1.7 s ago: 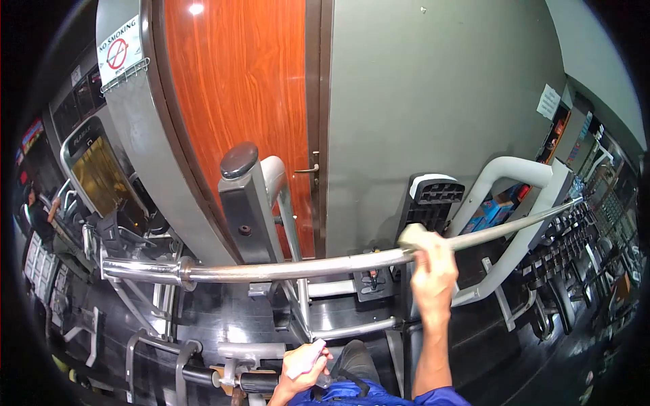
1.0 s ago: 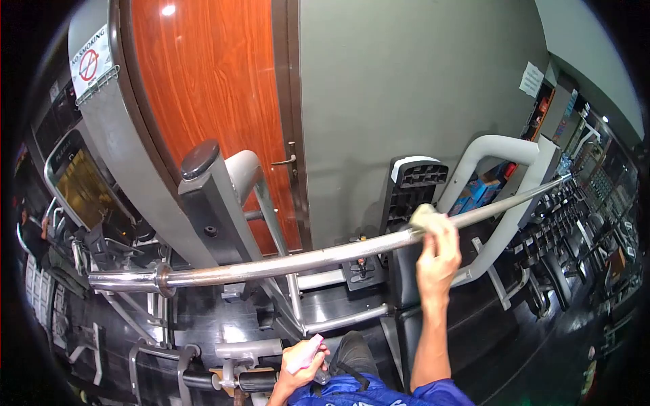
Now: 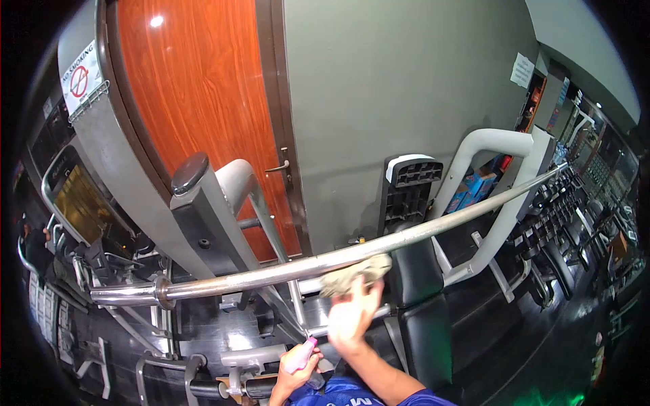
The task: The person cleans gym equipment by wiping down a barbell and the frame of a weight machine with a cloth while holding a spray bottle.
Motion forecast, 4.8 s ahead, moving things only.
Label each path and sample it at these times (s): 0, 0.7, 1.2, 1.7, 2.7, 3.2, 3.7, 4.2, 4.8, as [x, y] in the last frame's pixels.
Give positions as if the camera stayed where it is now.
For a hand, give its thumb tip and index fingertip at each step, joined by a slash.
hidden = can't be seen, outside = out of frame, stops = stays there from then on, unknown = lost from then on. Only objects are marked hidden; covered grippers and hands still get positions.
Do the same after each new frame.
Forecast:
beige cleaning cloth: [355, 276] [420, 213] [423, 218] [405, 221] [362, 234] [297, 260] [291, 261] [403, 228] [423, 231]
spray bottle with pink top: [306, 361] [305, 358] [299, 355] [298, 356] [298, 355] [298, 357] [293, 361] [309, 356] [317, 349]
left hand: [317, 357]/[317, 349] [318, 354]/[316, 340] [311, 350]/[308, 335] [310, 352]/[309, 339] [309, 351]/[308, 344] [311, 351]/[312, 341] [305, 354]/[304, 345] [322, 350]/[321, 340] [329, 343]/[328, 328]
right hand: [359, 280]/[371, 271] [427, 218]/[424, 209] [427, 229]/[429, 206] [412, 225]/[413, 214] [371, 243]/[368, 226] [314, 275]/[296, 259] [300, 279]/[290, 263] [412, 244]/[413, 225] [420, 250]/[424, 232]

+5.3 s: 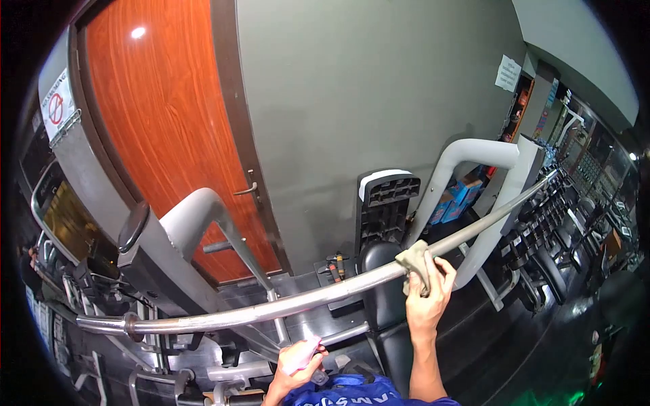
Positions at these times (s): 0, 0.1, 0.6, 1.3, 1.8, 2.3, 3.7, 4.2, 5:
beige cleaning cloth: [414, 265] [416, 265] [394, 282] [370, 318] [372, 301] [397, 284] [373, 312] [383, 295] [355, 267]
spray bottle with pink top: [308, 359] [314, 356] [339, 351] [333, 357] [332, 355] [334, 353] [337, 351] [338, 350] [330, 352]
left hand: [320, 355]/[321, 341] [327, 351]/[327, 337] [351, 344]/[350, 334] [342, 350]/[342, 342] [340, 346]/[339, 338] [343, 344]/[342, 337] [345, 341]/[345, 335] [347, 341]/[347, 334] [337, 342]/[335, 336]
right hand: [414, 274]/[428, 253] [413, 275]/[430, 254] [391, 297]/[403, 269] [379, 327]/[375, 297] [378, 312]/[380, 284] [399, 296]/[403, 269] [379, 321]/[375, 298] [382, 310]/[386, 285] [371, 277]/[354, 260]

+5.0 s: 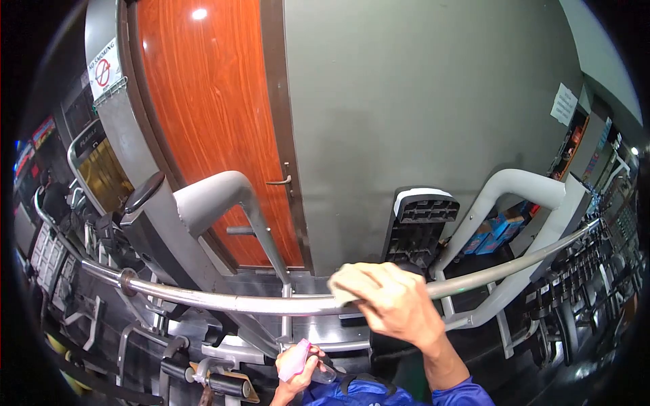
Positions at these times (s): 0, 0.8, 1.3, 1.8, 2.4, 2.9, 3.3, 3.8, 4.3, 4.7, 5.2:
beige cleaning cloth: [345, 286] [341, 288] [423, 296] [446, 291] [473, 301] [410, 325] [433, 309] [410, 331] [380, 327] [435, 338] [384, 297]
spray bottle with pink top: [305, 363] [312, 354] [325, 351] [313, 357] [326, 361] [341, 358] [336, 359] [353, 355] [349, 358] [342, 355] [344, 361]
left hand: [315, 356]/[315, 350] [323, 347]/[323, 339] [337, 345]/[338, 338] [325, 351]/[326, 342] [339, 356]/[341, 347] [350, 354]/[355, 343] [346, 355]/[350, 346] [366, 351]/[369, 342] [363, 352]/[366, 346] [355, 350]/[358, 339] [355, 355]/[357, 345]
right hand: [362, 301]/[344, 278] [353, 302]/[343, 281] [445, 310]/[429, 293] [442, 310]/[446, 291] [469, 306]/[484, 297] [414, 331]/[425, 315] [451, 306]/[440, 294] [429, 316]/[413, 310] [402, 317]/[384, 309] [449, 345]/[442, 323] [386, 322]/[387, 299]

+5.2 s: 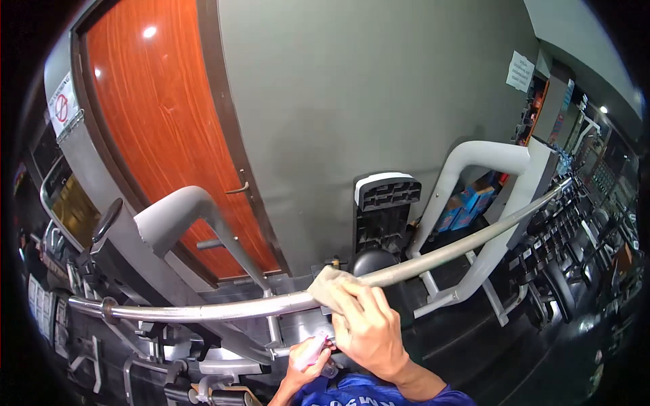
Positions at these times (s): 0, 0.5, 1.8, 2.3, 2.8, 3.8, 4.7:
beige cleaning cloth: [331, 288] [409, 266] [327, 390] [393, 368] [366, 278] [387, 263] [381, 303]
spray bottle with pink top: [318, 356] [307, 357] outside outside [320, 389] [309, 373] [294, 385]
left hand: [328, 349]/[328, 339] [317, 351]/[316, 342] outside outside [336, 384]/[336, 374] [323, 368]/[325, 358] [305, 379]/[306, 369]
right hand: [340, 312]/[334, 289] [402, 283]/[419, 252] [337, 389]/[324, 376] [404, 371]/[393, 358] [375, 288]/[376, 267] [395, 270]/[402, 246] [382, 309]/[386, 298]

